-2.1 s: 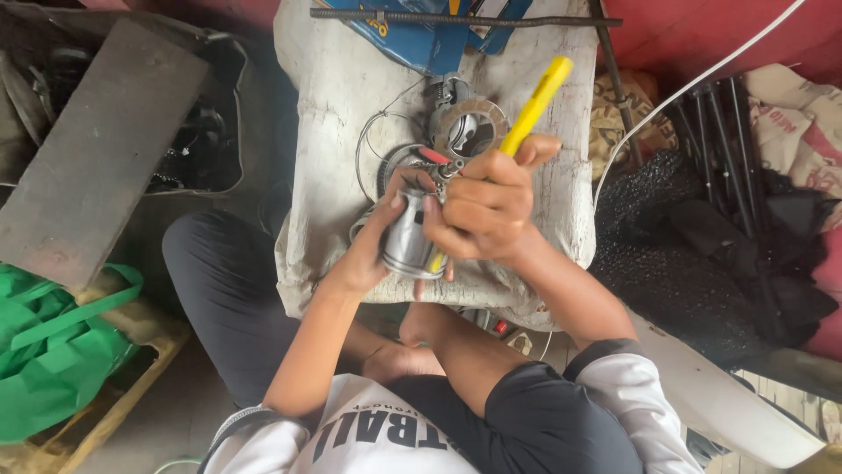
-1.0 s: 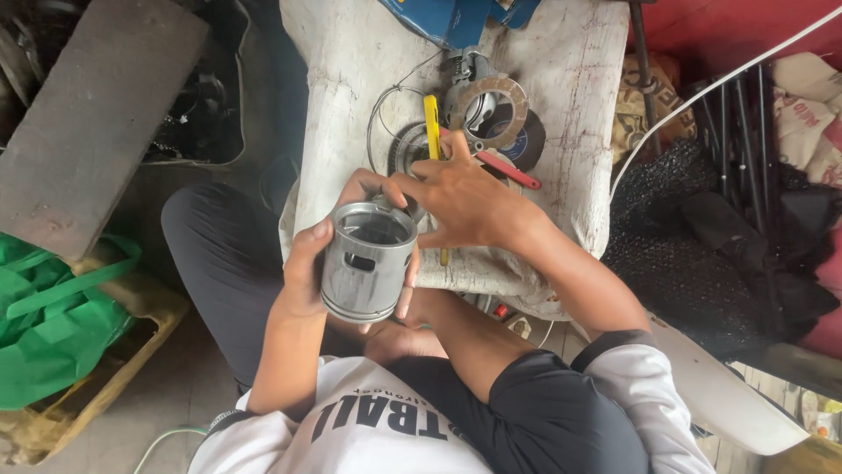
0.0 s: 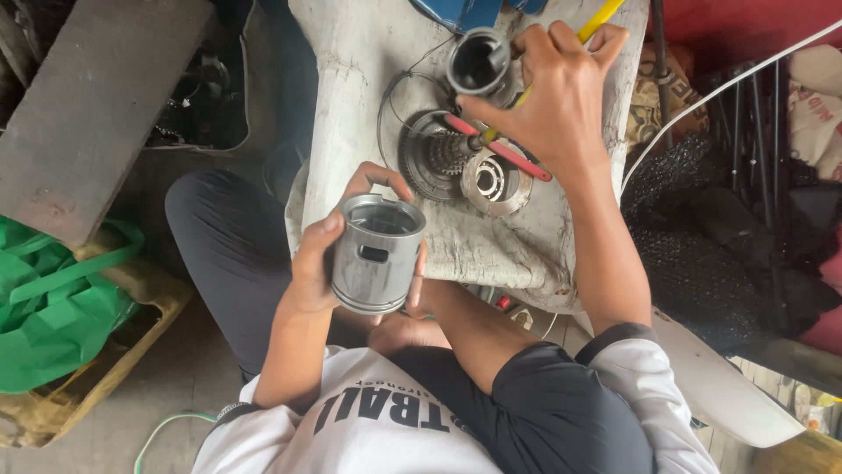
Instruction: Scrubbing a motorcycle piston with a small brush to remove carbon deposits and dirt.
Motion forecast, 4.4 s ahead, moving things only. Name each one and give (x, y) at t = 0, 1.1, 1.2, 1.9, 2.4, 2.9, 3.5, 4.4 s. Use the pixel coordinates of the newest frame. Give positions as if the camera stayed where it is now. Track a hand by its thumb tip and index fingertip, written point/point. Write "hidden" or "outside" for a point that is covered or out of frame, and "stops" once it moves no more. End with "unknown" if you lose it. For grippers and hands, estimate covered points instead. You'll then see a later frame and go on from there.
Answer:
silver piston with port windows: (376, 255) (405, 252) (405, 249) (537, 167) (465, 130) (440, 122) (445, 126) (450, 92)
small yellow-handled brush: (550, 68) (520, 84) (518, 86) (552, 43) (582, 132) (547, 122) (566, 97) (556, 79)
silver piston with port windows: (482, 68) (450, 78) (436, 76) (430, 33) stops
left hand: (344, 220)/(401, 206) (381, 216)/(425, 209) (380, 213)/(424, 205) (525, 154)/(507, 85) (432, 94)/(469, 54) (391, 76)/(458, 19) (400, 85)/(458, 21) (457, 104)/(432, 19)
right hand: (455, 97)/(517, 61) (453, 92)/(487, 100) (454, 92)/(483, 102) (548, 42)/(558, 27) (555, 119)/(545, 122) (523, 120)/(513, 132) (548, 89)/(529, 100) (531, 91)/(525, 93)

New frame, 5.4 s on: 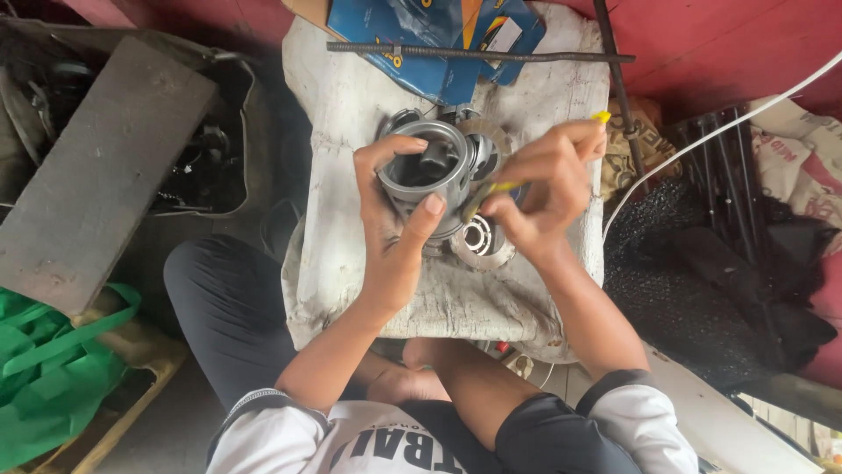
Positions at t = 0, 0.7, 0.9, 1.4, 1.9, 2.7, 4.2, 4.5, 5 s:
silver piston with port windows: (428, 178) (461, 194) (469, 200) (459, 196) (457, 198) (455, 199) (451, 230) (446, 208) (450, 203)
small yellow-handled brush: (526, 176) (557, 167) (549, 179) (552, 181) (544, 189) (543, 166) (533, 178) (530, 187) (544, 172)
left hand: (442, 191)/(412, 146) (477, 218)/(459, 190) (478, 220)/(466, 193) (465, 206)/(453, 183) (462, 209)/(447, 185) (460, 212)/(444, 188) (482, 248)/(457, 200) (406, 206)/(447, 168) (418, 183)/(440, 142)
right hand: (479, 209)/(493, 177) (517, 197)/(539, 163) (515, 211)/(532, 172) (507, 214)/(531, 178) (502, 220)/(525, 183) (511, 206)/(519, 164) (522, 209)/(520, 176) (517, 223)/(512, 186) (503, 198)/(518, 169)

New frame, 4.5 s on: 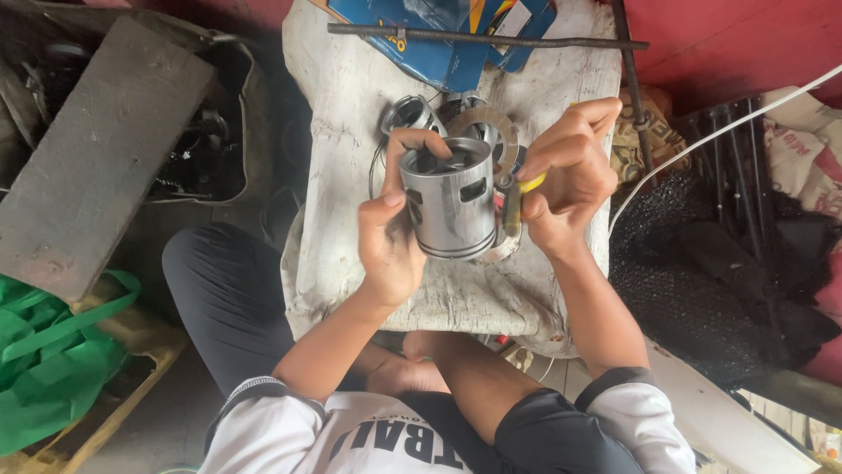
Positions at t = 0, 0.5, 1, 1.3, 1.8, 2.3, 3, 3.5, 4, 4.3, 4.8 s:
silver piston with port windows: (450, 199) (454, 194) (436, 182) (439, 179) (448, 179) (468, 185) (468, 188) (465, 185) (462, 190) (465, 184) (460, 173)
small yellow-handled brush: (537, 178) (552, 163) (550, 147) (537, 186) (557, 159) (566, 188) (564, 176) (556, 171) (565, 148) (568, 176) (573, 150)
left hand: (408, 196)/(451, 157) (421, 171)/(444, 129) (399, 177)/(421, 130) (419, 182)/(433, 136) (430, 192)/(443, 155) (453, 202)/(464, 177) (451, 198)/(465, 175) (450, 197)/(462, 173) (450, 202)/(461, 173) (456, 196)/(468, 155) (449, 205)/(457, 122)
right hand: (522, 215)/(518, 176) (509, 189)/(524, 159) (502, 171)/(523, 143) (480, 218)/(505, 178) (514, 193)/(534, 162) (504, 225)/(531, 192) (521, 206)/(540, 174) (518, 209)/(535, 170) (533, 185)/(547, 150) (498, 221)/(523, 186) (514, 172)/(544, 146)

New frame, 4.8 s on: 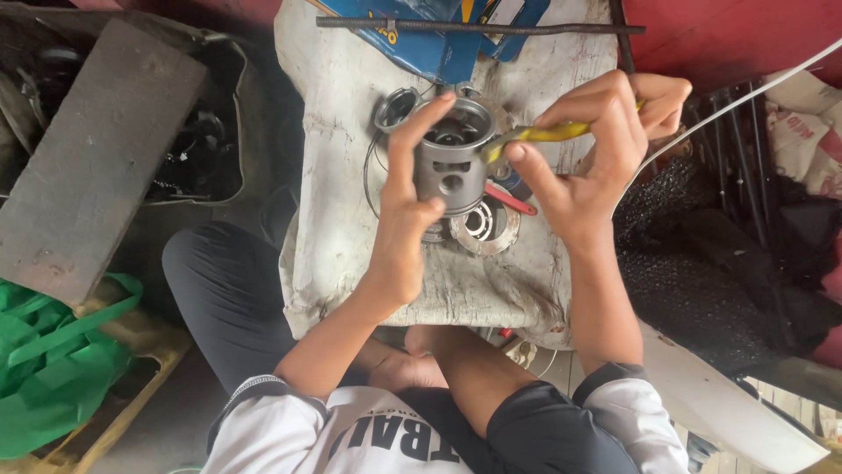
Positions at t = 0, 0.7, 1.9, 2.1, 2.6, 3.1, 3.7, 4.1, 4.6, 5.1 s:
silver piston with port windows: (453, 158) (468, 149) (460, 145) (463, 143) (463, 141) (464, 144) (441, 181) (432, 190) (428, 192) (421, 202)
small yellow-handled brush: (568, 130) (572, 133) (586, 136) (559, 151) (555, 160) (593, 147) (552, 177) (540, 172) (543, 170) (546, 187)
left hand: (442, 190)/(448, 105) (493, 188)/(482, 121) (501, 199)/(457, 104) (490, 196)/(456, 103) (477, 192)/(457, 103) (504, 203)/(455, 97) (471, 230)/(428, 106) (481, 234)/(428, 117) (458, 222)/(420, 135) (443, 221)/(411, 155)
right hand: (508, 155)/(539, 128) (502, 159)/(532, 136) (489, 166)/(525, 145) (471, 183)/(509, 157) (456, 204)/(493, 171) (511, 180)/(526, 161) (460, 218)/(486, 204) (473, 214)/(488, 204) (469, 194)/(490, 191) (449, 226)/(472, 220)

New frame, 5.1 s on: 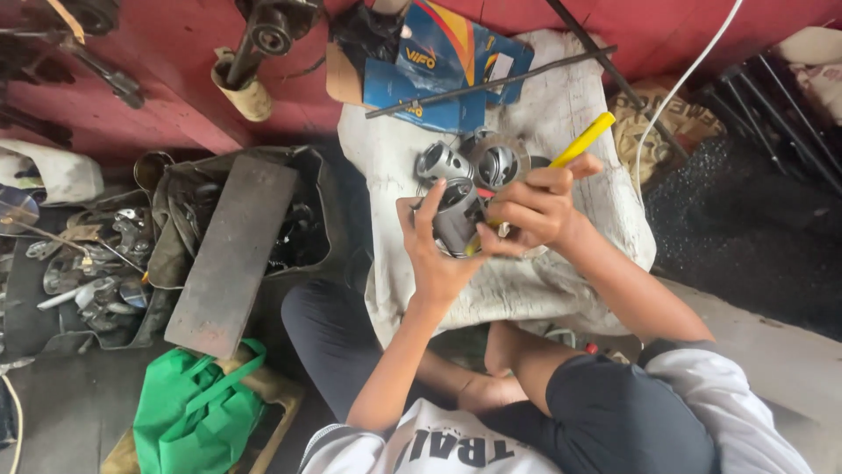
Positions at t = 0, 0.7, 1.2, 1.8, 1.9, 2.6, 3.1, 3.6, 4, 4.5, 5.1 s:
silver piston with port windows: (455, 217) (463, 271) (473, 282) (470, 286) (473, 295) (428, 459) (409, 404) (397, 365) (434, 343) (434, 352) (420, 358)
small yellow-handled brush: (542, 180) (521, 235) (557, 254) (595, 278) (589, 286) (536, 467) (511, 433) (488, 398) (512, 388) (526, 351) (515, 359)
left hand: (478, 230)/(439, 184) (473, 297)/(466, 243) (482, 320)/(486, 250) (483, 323)/(489, 255) (483, 328)/(491, 267) outside/(403, 413) outside/(392, 341) (411, 426)/(378, 296) (460, 385)/(432, 285) (466, 377)/(432, 298) (452, 388)/(416, 307)
right hand: (476, 225)/(494, 220) (460, 256)/(479, 258) (522, 264)/(533, 253) (593, 284)/(598, 262) (595, 291)/(605, 273) (552, 473)/(537, 459) (531, 447)/(516, 431) (511, 414)/(496, 400) (536, 400)/(520, 387) (544, 375)/(532, 366) (534, 378)/(520, 371)

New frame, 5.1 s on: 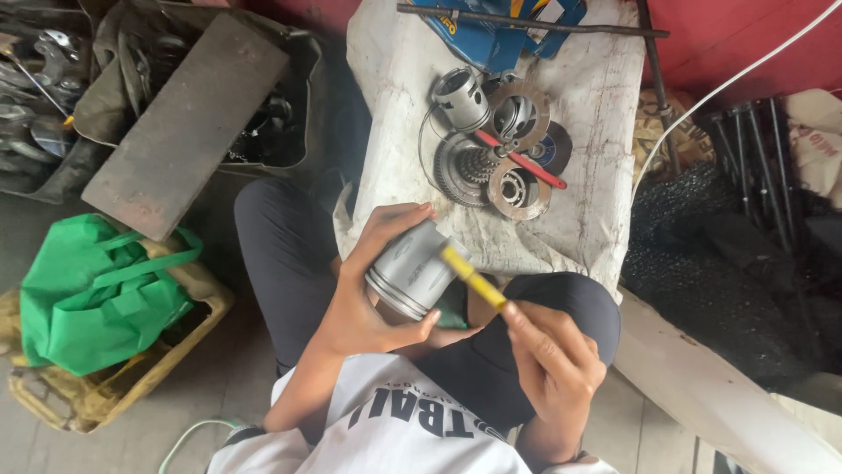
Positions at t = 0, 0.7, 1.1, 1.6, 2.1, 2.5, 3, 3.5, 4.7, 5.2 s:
silver piston with port windows: (414, 270) (395, 278) (389, 272) (382, 274) (380, 273) (376, 270) (373, 268) (376, 272) (365, 274) (372, 274)
small yellow-handled brush: (501, 302) (471, 313) (447, 338) (471, 300) (448, 330) (462, 297) (462, 308) (439, 330) stops
left hand: (439, 309)/(427, 215) (419, 315)/(405, 224) (414, 314)/(396, 220) (408, 310)/(387, 220) (406, 318)/(389, 224) (404, 307)/(382, 218) (402, 307)/(380, 218) (404, 314)/(379, 220) (397, 330)/(358, 213) (397, 341)/(364, 213)
right hand: (514, 324)/(504, 313) (482, 329)/(472, 315) (469, 343)/(457, 329) (489, 317)/(476, 302) (468, 336)/(453, 325) (476, 320)/(460, 307) (475, 327)/(455, 314) (464, 330)/(442, 333) (467, 327)/(443, 328) (466, 326)/(444, 326)

